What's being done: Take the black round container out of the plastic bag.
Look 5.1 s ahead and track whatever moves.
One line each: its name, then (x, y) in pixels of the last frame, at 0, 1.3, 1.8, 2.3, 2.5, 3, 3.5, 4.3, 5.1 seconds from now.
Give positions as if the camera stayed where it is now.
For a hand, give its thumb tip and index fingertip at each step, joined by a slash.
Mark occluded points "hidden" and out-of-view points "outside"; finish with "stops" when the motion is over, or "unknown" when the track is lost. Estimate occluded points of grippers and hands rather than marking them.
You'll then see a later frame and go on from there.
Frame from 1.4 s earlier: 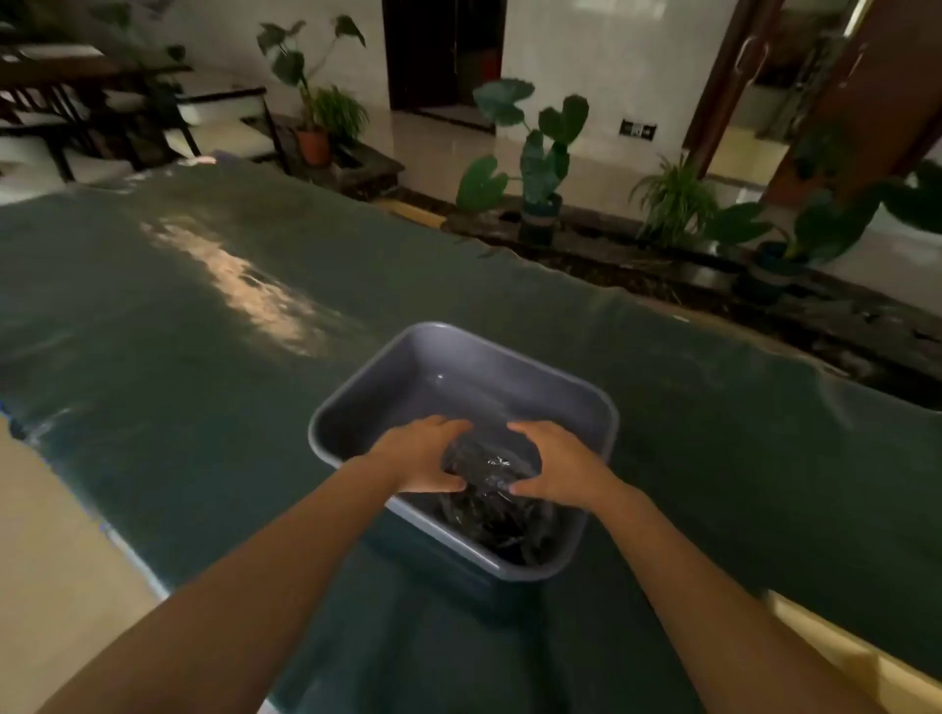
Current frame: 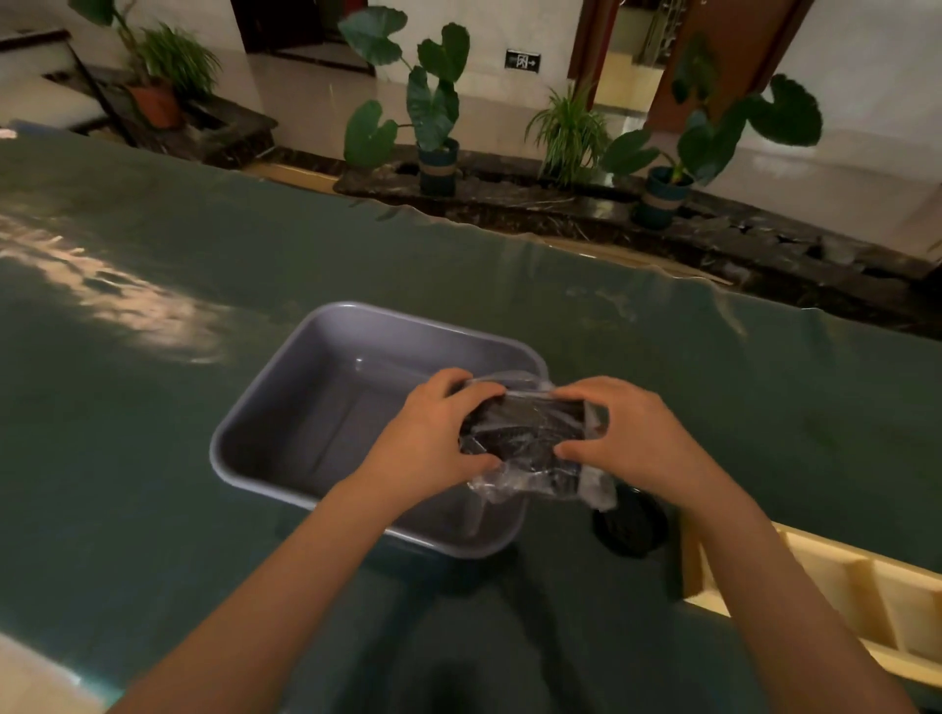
clear plastic bag: (533, 442) outside outside outside outside outside outside outside outside
left hand: (497, 462)/(501, 384) outside/(743, 683) outside/(774, 687) outside/(758, 668) outside/(752, 658) outside/(754, 662) outside/(764, 685) outside/(799, 692) outside/(744, 663)
right hand: (552, 452)/(547, 391) outside outside/(856, 696) outside outside outside outside outside outside

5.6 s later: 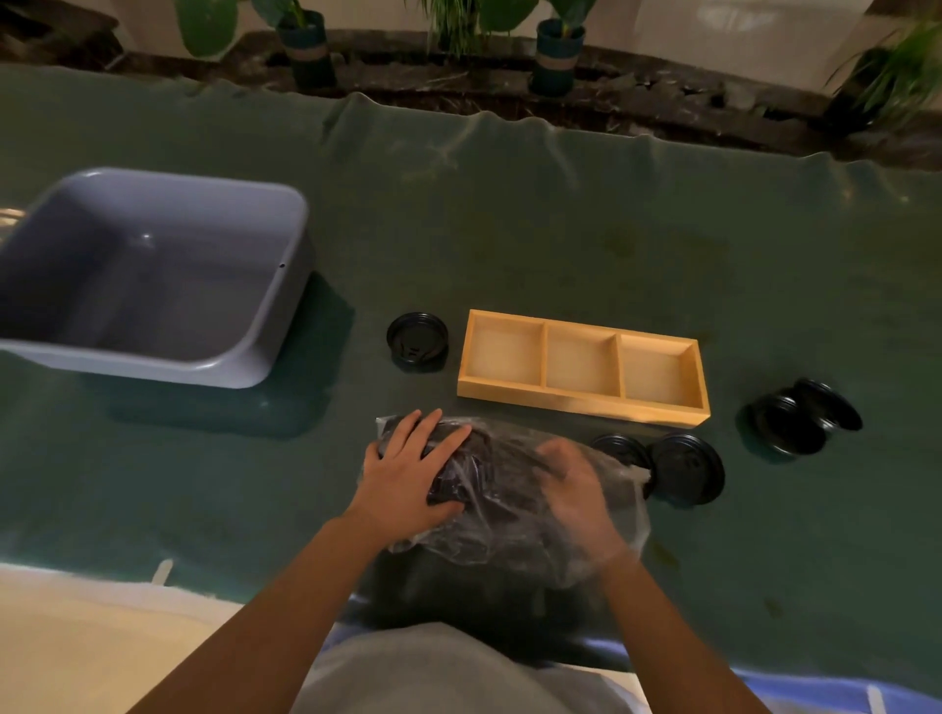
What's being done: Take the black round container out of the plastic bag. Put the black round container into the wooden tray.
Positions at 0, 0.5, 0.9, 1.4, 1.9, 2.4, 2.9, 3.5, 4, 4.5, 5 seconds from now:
clear plastic bag: (508, 498) (506, 494) (501, 486) (504, 491) (518, 480) (522, 477) (513, 475) (513, 478) (516, 491) (502, 499) (503, 503)
stack of black round lids: (515, 478) (494, 468) (486, 457) (517, 467) (640, 448) (552, 327) (503, 348) stops
stack of black round lids: hidden hidden hidden hidden hidden hidden hidden hidden (463, 452) (447, 460) (493, 466)
left hand: (462, 503)/(463, 421) (457, 501)/(455, 414) (454, 490)/(454, 413) (451, 482)/(470, 423) (456, 478)/(465, 416) (453, 477)/(457, 414) (457, 479)/(469, 418) (461, 480)/(457, 406) (435, 461)/(430, 403) (406, 470)/(412, 400) (433, 479)/(433, 418)
right hand: (525, 475)/(526, 464) (493, 452)/(506, 432) (474, 430)/(495, 429) (504, 457)/(526, 434) (645, 468)/(659, 414) (558, 333)/(566, 290) (499, 339)/(516, 332) (544, 347)/(543, 311) (520, 465)/(494, 457) (433, 428)/(444, 438) (499, 456)/(497, 428)

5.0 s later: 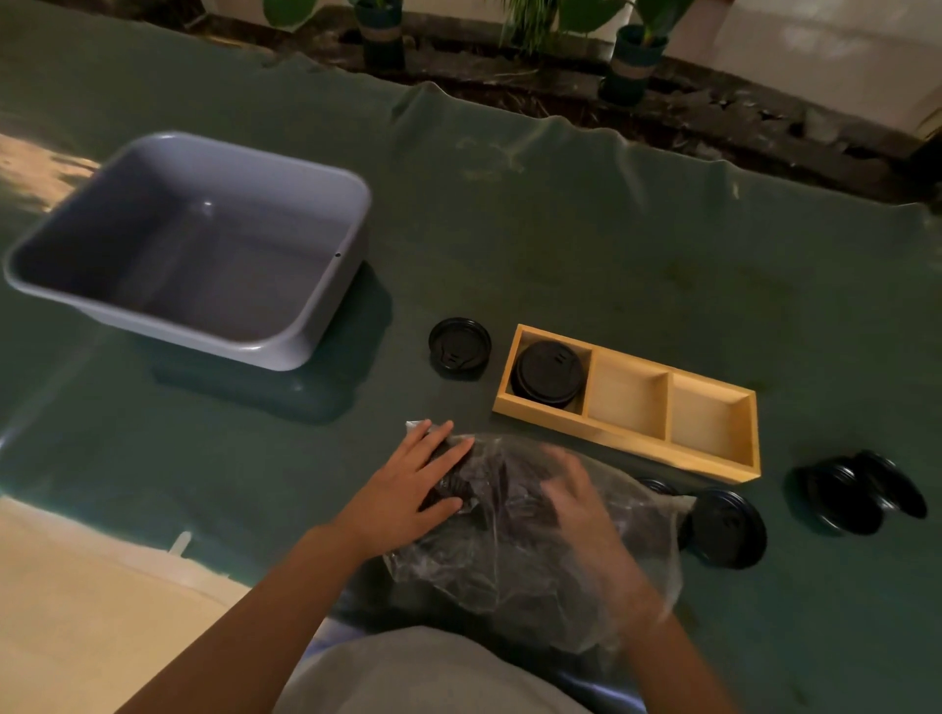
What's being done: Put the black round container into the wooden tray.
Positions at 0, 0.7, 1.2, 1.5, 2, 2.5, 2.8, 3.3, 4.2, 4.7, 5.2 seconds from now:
clear plastic bag: (530, 536) (540, 519) (543, 524) (544, 524) (544, 523) (528, 533) (526, 529) (511, 548) (536, 557) (526, 555) (542, 537)
stack of black round lids: (523, 493) (721, 498) (628, 369) (628, 387) stops
stack of black round lids: hidden (449, 474) (449, 474) (449, 474) (449, 474) (439, 482) (454, 483) (467, 490) (550, 527) (785, 591) (769, 457)
left hand: (460, 497)/(469, 435) (463, 485)/(464, 426) (462, 486)/(461, 427) (463, 488)/(463, 427) (465, 487)/(467, 425) (414, 460)/(402, 411) (420, 479)/(417, 433) (448, 506)/(422, 426) (528, 578)/(528, 477) (528, 577)/(515, 477) (686, 405)/(689, 410)
right hand: (530, 482)/(531, 453) (741, 503)/(737, 481) (631, 362)/(640, 365) (640, 383)/(644, 396) (628, 402)/(626, 378) (588, 528)/(560, 501) (464, 476)/(456, 467) (447, 485)/(476, 458) (553, 542)/(559, 513) (811, 610)/(817, 574) (800, 489)/(789, 453)

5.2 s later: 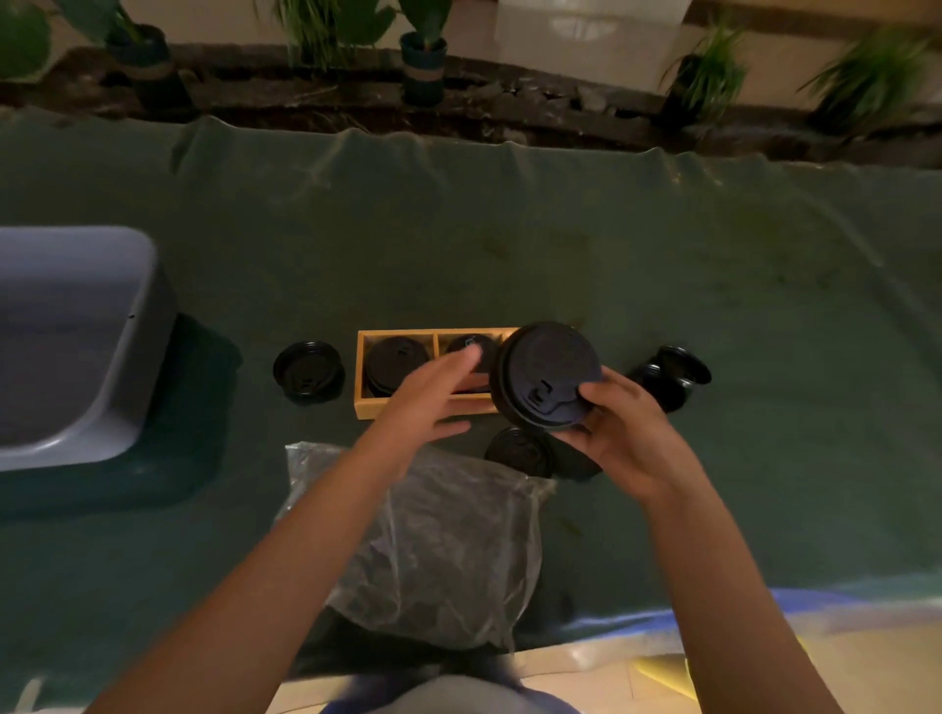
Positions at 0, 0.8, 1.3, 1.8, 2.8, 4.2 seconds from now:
stack of black round lids: (546, 377) (560, 345) (550, 348) stops
black round lid: (518, 453) (518, 453) (518, 453) (518, 453) (553, 437) hidden
black round lid: (580, 443) (580, 443) (580, 443) (580, 443) (615, 421) hidden
black round lid: (659, 387) (659, 387) (659, 387) (659, 387) (659, 387) (622, 416)
left hand: (477, 357)/(488, 360) (544, 339)/(553, 360) (533, 343)/(544, 364) (538, 352)/(526, 368) (536, 438)/(531, 432) (589, 399)/(606, 396)
right hand: (574, 393)/(564, 368) (575, 340)/(565, 344) (559, 340)/(556, 347) (558, 352)/(570, 334) (629, 420)/(627, 413) (662, 394)/(662, 385)

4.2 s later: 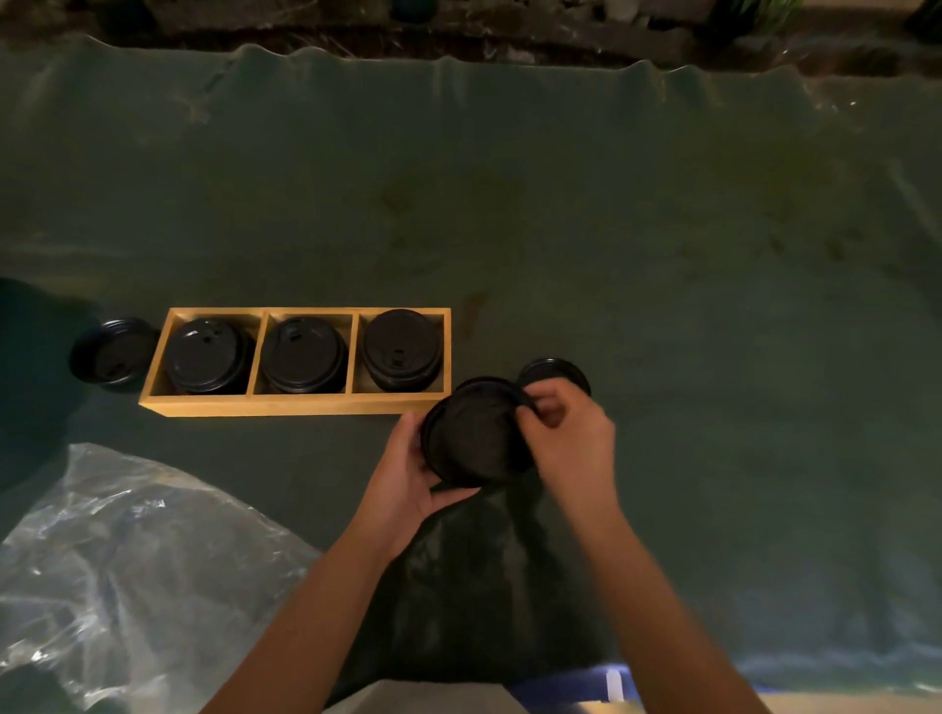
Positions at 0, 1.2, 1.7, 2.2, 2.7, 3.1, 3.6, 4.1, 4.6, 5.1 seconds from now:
black round lid: (113, 352) (113, 352) (113, 352) (121, 349) (14, 333) (52, 367) (58, 393) (123, 416) (156, 362) (190, 353)
black round lid: (555, 374) (400, 411) (36, 392) outside outside hidden hidden hidden hidden hidden
left hand: (418, 413)/(452, 407) (377, 404)/(389, 387) (56, 404)/(69, 381) outside outside (8, 362)/(47, 351) (36, 388)/(80, 342) (97, 404)/(126, 372) (128, 341)/(145, 330) (167, 349)/(175, 335)
right hand: (523, 409)/(520, 398) (444, 388)/(442, 354) (132, 318)/(146, 321) (136, 332)/(135, 308) (76, 308)/(57, 303) (120, 338)/(138, 316) (94, 350)/(121, 345) (142, 393)/(168, 374) (177, 337)/(208, 337) (199, 325)/(230, 332)

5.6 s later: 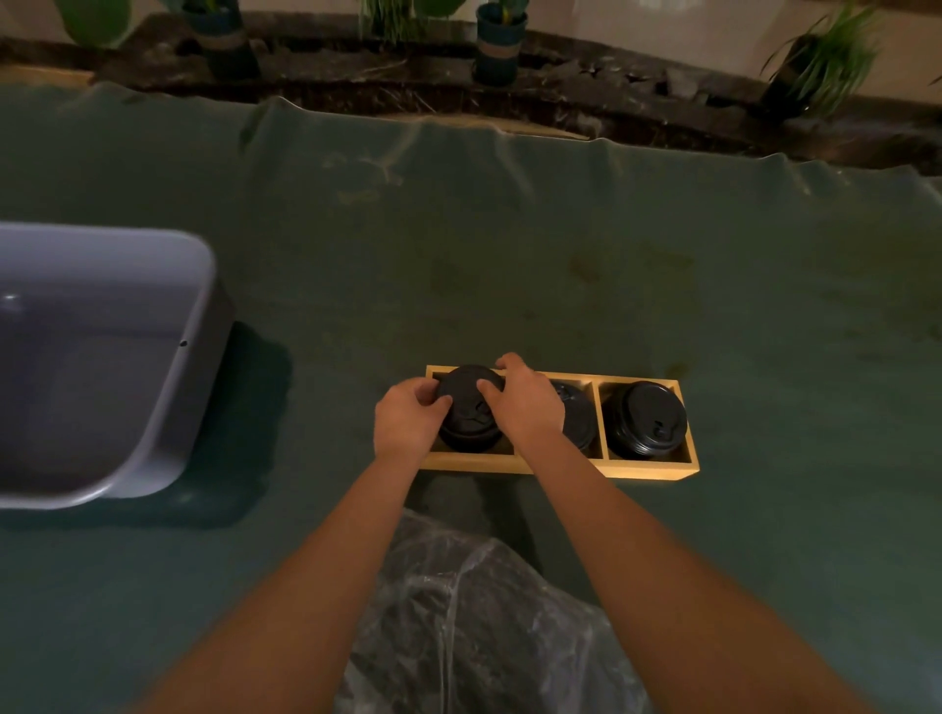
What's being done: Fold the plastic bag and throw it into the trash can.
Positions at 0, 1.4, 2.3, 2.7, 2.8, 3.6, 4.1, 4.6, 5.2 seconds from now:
clear plastic bag: (486, 626) (551, 478) (594, 430) (608, 419) (602, 438) (596, 432) (609, 495) (573, 507) (539, 458)
left hand: (444, 394)/(435, 382) (411, 411)/(426, 416) (602, 454)/(496, 319) (525, 473)/(443, 329) (521, 460)/(436, 325) (488, 440)/(495, 442) (615, 496)/(412, 312) (516, 492)/(554, 420) (478, 476)/(492, 428)
right hand: (483, 377)/(499, 364) (633, 450)/(619, 405) (765, 374)/(711, 397) (789, 363)/(777, 369) (784, 362)/(781, 343) (750, 430)/(753, 428) (645, 477)/(650, 395) (651, 475)/(676, 405) (643, 470)/(646, 477)

